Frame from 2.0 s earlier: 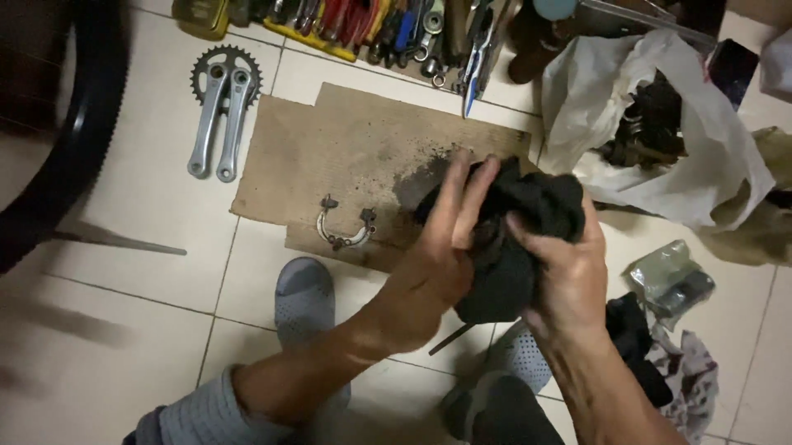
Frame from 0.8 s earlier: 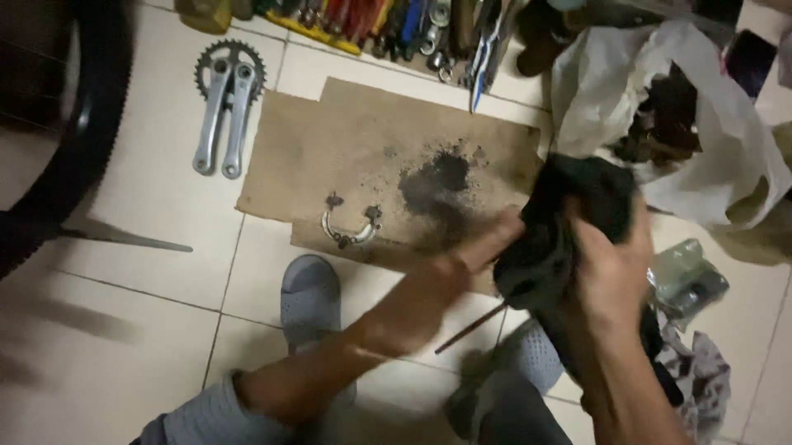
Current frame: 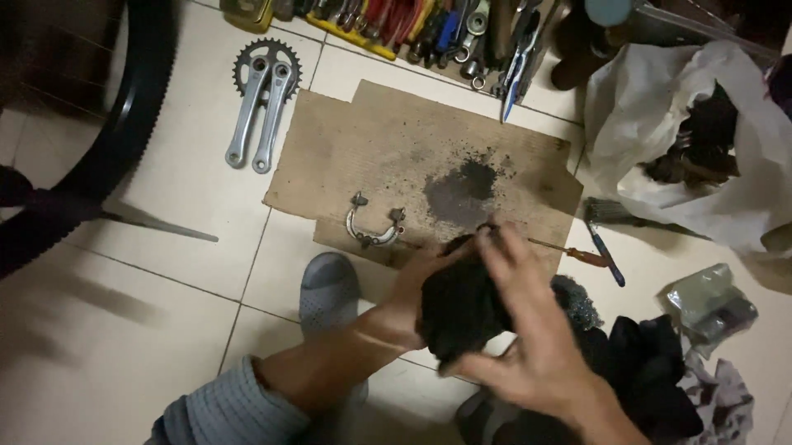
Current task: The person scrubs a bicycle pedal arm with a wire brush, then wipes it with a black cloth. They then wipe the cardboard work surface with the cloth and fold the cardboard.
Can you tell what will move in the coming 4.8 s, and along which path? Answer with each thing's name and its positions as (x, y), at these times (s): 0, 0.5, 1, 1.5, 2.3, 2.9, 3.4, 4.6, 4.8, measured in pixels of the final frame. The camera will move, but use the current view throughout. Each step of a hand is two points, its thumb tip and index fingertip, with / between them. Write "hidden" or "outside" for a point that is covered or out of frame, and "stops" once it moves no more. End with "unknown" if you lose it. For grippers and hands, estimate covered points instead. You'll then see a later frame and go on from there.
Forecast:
black cloth: (464, 300) (472, 298) (556, 278) (453, 336) (473, 336) stops
silver U-shaped brake caliper: (371, 232) (371, 232) (371, 232) (371, 232) (371, 232) (376, 231) (373, 229) (414, 310) (415, 323)
steel wool scrubber: (575, 300) (575, 300) (575, 300) (575, 300) (591, 285) (486, 239) (559, 278) (579, 293) (579, 293)
left hand: (490, 294)/(490, 243) (488, 253)/(519, 258) (494, 289)/(530, 316) (423, 270)/(419, 279) (389, 267)/(395, 268) (383, 238)/(385, 254) (377, 242)/(385, 251) (414, 314)/(404, 330) (414, 332)/(397, 345)
right hand: (445, 369)/(490, 238) (486, 306)/(485, 259) (558, 262)/(572, 242) (446, 337)/(464, 310) (591, 298)/(603, 294) (483, 255)/(494, 253) (566, 291)/(581, 282) (521, 306)/(499, 277) (522, 315)/(495, 283)

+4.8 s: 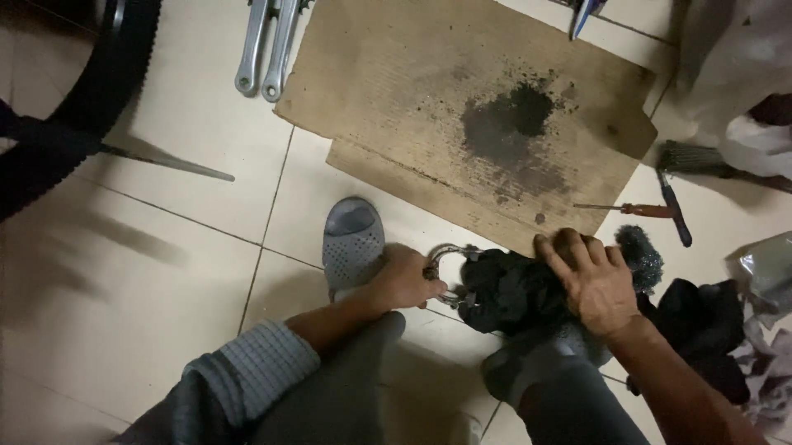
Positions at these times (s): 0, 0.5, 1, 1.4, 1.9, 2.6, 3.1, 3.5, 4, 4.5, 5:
stained cardboard sheet: (468, 111) (462, 111) (462, 116) (450, 95) (446, 89) (464, 112) (449, 111) (457, 129) (473, 136) (522, 150) (528, 144)
orange-handled screwdriver: (635, 209) (635, 209) (635, 209) (635, 209) (635, 209) (635, 209) (614, 224) (687, 224) stops
left hand: (445, 285)/(426, 297) (387, 150)/(381, 170) (396, 167)/(380, 174) (398, 169)/(389, 172) (392, 152)/(386, 163) (355, 142)/(344, 142) (352, 152)/(340, 151) (355, 158)/(345, 160) (347, 163)/(343, 161) (383, 183)/(378, 188) (426, 203)/(421, 194)
right hand: (567, 272)/(540, 236) (580, 262)/(559, 237) (539, 258)/(539, 218) (534, 239)/(515, 183) (528, 246)/(519, 202) (517, 244)/(518, 223) (634, 236)/(634, 219) (617, 233)/(629, 227) (610, 215)/(626, 196) (596, 218)/(613, 199) (575, 214)/(589, 189)

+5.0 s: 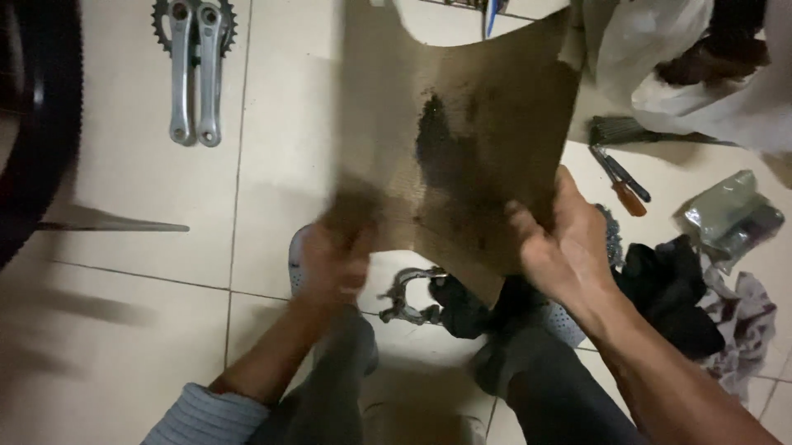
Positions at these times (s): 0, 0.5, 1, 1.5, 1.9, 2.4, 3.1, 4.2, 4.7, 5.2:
stained cardboard sheet: (452, 148) (430, 135) (397, 145) (391, 160) (388, 159) (385, 150) (383, 136) (403, 152) (394, 154) (393, 151)
left hand: (371, 220)/(365, 213) (328, 202)/(327, 211) (292, 177)/(282, 199) (285, 177)/(275, 188) (280, 174)/(266, 182) (289, 160)/(276, 155) (280, 146)/(299, 159) (370, 214)/(362, 219) stops
right hand: (508, 206)/(517, 180) (536, 201)/(549, 168) (555, 250)/(558, 189) (525, 283)/(488, 236) (534, 282)/(509, 224) (554, 271)/(528, 221) (555, 258)/(530, 209) (523, 139)/(521, 90) (539, 168)/(529, 146) (536, 152)/(528, 128)

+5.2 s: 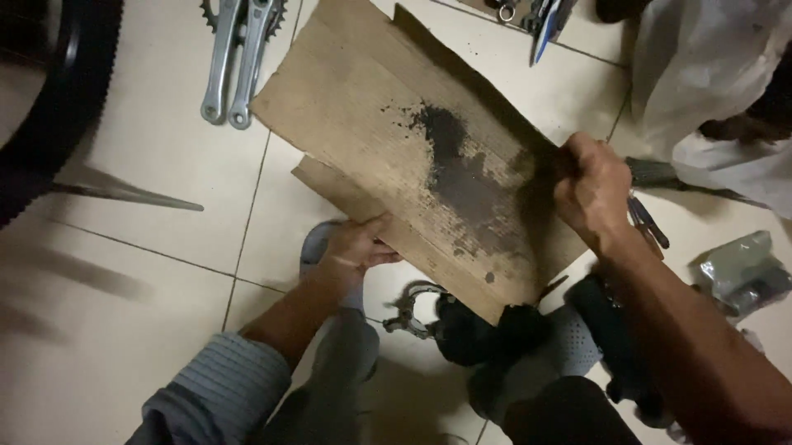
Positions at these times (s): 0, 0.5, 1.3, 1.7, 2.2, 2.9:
stained cardboard sheet: (421, 161) (408, 166) (416, 165) (433, 128) stops
steel wool scrubber: (622, 269) (622, 269) (622, 269) (622, 269) (622, 269) (611, 235)
left hand: (388, 220)/(382, 222) (401, 224)/(394, 215) (401, 224)/(394, 230) (398, 193)/(404, 214) (443, 287)/(425, 272) (417, 221)/(412, 228)
right hand: (567, 183)/(563, 158) (540, 187)/(536, 164) (552, 161)/(550, 132) (557, 241)/(567, 208) (507, 320)/(524, 297) (598, 258)/(621, 236)

